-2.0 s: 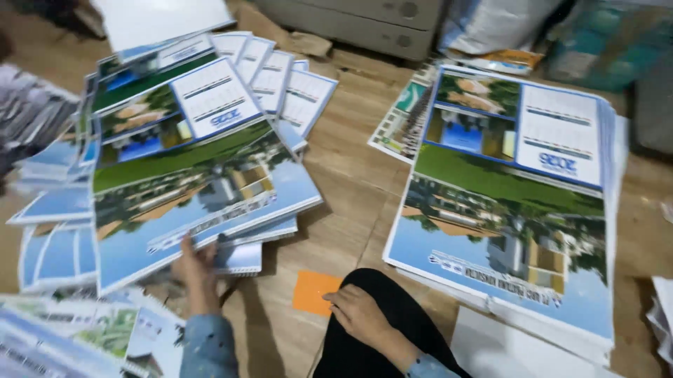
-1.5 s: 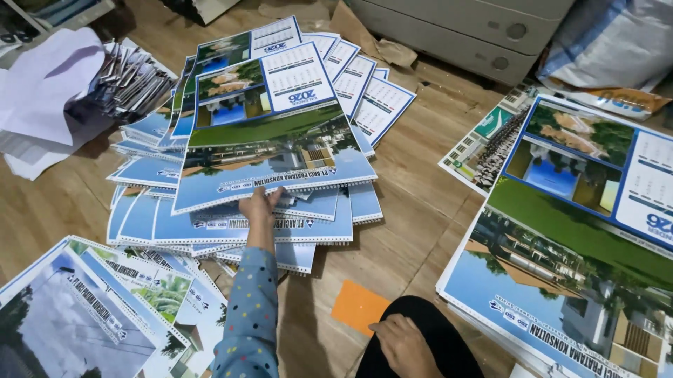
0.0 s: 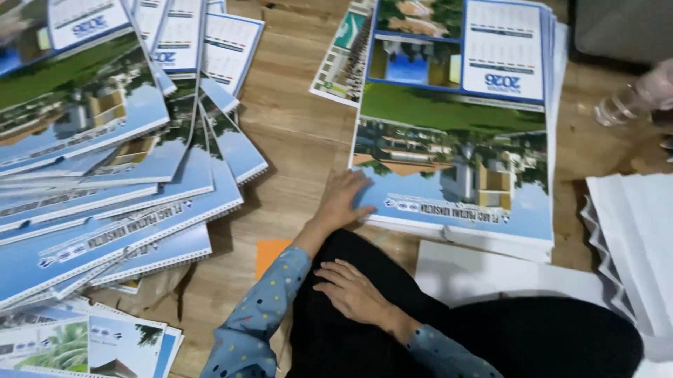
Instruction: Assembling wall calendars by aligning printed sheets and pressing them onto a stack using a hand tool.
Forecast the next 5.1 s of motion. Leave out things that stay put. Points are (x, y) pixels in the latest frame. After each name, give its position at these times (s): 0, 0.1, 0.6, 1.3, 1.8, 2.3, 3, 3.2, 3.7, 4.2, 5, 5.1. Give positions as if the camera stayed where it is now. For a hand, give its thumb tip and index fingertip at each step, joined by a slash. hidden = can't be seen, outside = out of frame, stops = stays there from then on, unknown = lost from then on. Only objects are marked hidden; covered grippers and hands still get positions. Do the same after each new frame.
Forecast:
2026 wall calendar: (454, 116) (454, 116) (454, 116) (455, 117) (455, 115) (457, 114) (465, 116) (464, 120) (428, 153) (436, 188) (538, 35) (532, 43)
left hand: (368, 208)/(368, 182) (386, 228)/(393, 198) (378, 198)/(380, 197) (386, 217)/(398, 203) (382, 219)/(394, 202) (384, 214)/(396, 201) (381, 203)/(389, 196) (389, 203)/(397, 200) (345, 217)/(327, 192) (319, 192)/(321, 199) (430, 103)/(418, 84) (423, 90)/(396, 63)
right hand: (327, 293)/(314, 287) (340, 295)/(329, 287) (427, 279)/(418, 275) (429, 277)/(420, 271) (424, 276)/(419, 272) (423, 279)/(418, 276) (435, 272)/(424, 269) (529, 258)/(493, 246) (531, 242)/(526, 241) (568, 241)/(548, 242) outside outside

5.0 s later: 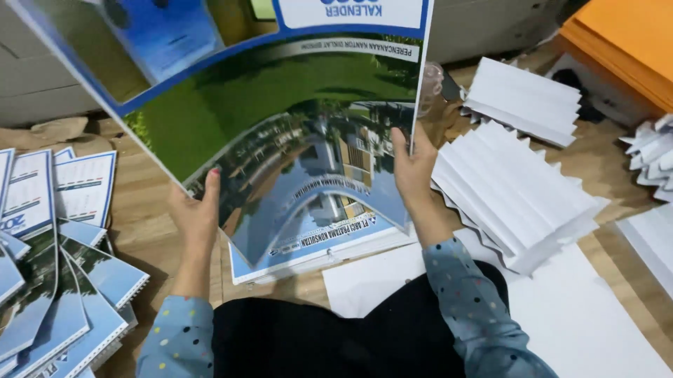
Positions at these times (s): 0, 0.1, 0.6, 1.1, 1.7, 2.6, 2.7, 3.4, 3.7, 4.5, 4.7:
2026 wall calendar: (289, 89) (285, 96) (282, 114) (277, 95) (297, 163) stops
white wire binding strip: hidden hidden hidden hidden hidden hidden hidden (418, 195) (349, 247) (365, 271) (364, 269)
left hand: (212, 170)/(195, 161) (191, 166)/(158, 156) (167, 146)/(126, 138) (215, 198)/(185, 192) (233, 231)/(218, 224) (306, 292)/(303, 274) (308, 292)/(305, 273) (367, 247)/(361, 233) (341, 244)/(337, 246) (355, 266)/(354, 268) (355, 267)/(355, 269)
right hand: (396, 129)/(395, 119) (394, 134)/(398, 125) (391, 124)/(398, 111) (385, 185)/(397, 172) (396, 209)/(404, 203) (528, 188)/(544, 187) (526, 187)/(542, 189) (415, 194)/(410, 188) (357, 253)/(357, 243) (375, 258)/(374, 261) (372, 256)/(372, 261)

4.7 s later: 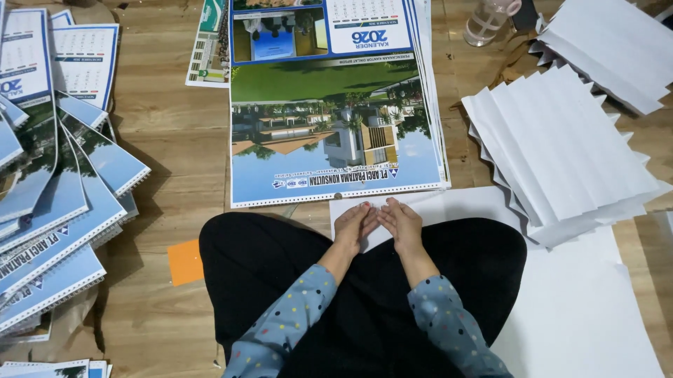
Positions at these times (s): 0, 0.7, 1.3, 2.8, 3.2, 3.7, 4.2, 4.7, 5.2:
2026 wall calendar: (326, 81) (325, 81) (325, 81) (325, 82) (325, 83) (325, 82) (328, 84) (351, 73) (347, 72)
white wire binding strip: (379, 208) (390, 193) (389, 191) (389, 191) (389, 193) (388, 193) (393, 194) (425, 173) (419, 176)
left hand: (369, 204)/(368, 206) (363, 194)/(365, 199) (359, 193)/(361, 199) (357, 193)/(351, 199) (357, 193)/(348, 199) (357, 194)/(349, 201) (313, 203)/(316, 206) (351, 188)/(354, 190) (331, 207)/(336, 206)
right hand: (390, 197)/(388, 201) (407, 186)/(403, 193) (403, 184)/(403, 194) (408, 183)/(404, 195) (406, 186)/(411, 196) (412, 192)/(414, 193) (422, 188)/(424, 191) (528, 152)/(538, 151) (584, 156)/(609, 159)

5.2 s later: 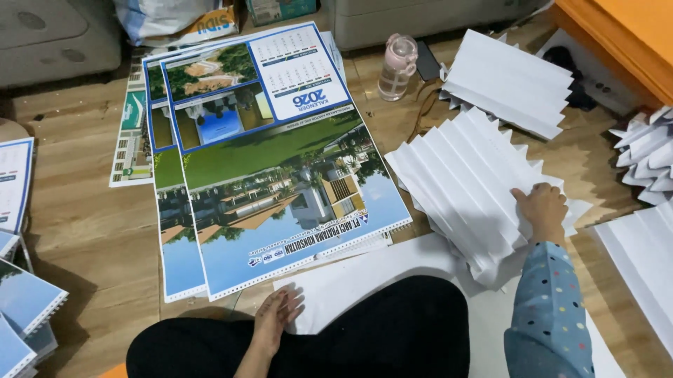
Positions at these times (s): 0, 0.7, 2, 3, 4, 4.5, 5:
white wire binding strip: hidden hidden (301, 289) (283, 287) (281, 274) stops
left hand: (282, 291)/(289, 287) (251, 285)/(254, 284) (302, 303)/(290, 288) (271, 288)/(275, 292) (257, 279)/(258, 284) stops
right hand: (514, 189)/(537, 187) (515, 195)/(530, 193) (325, 274)/(320, 278) (316, 273)/(310, 278) (298, 266)/(297, 273) stops

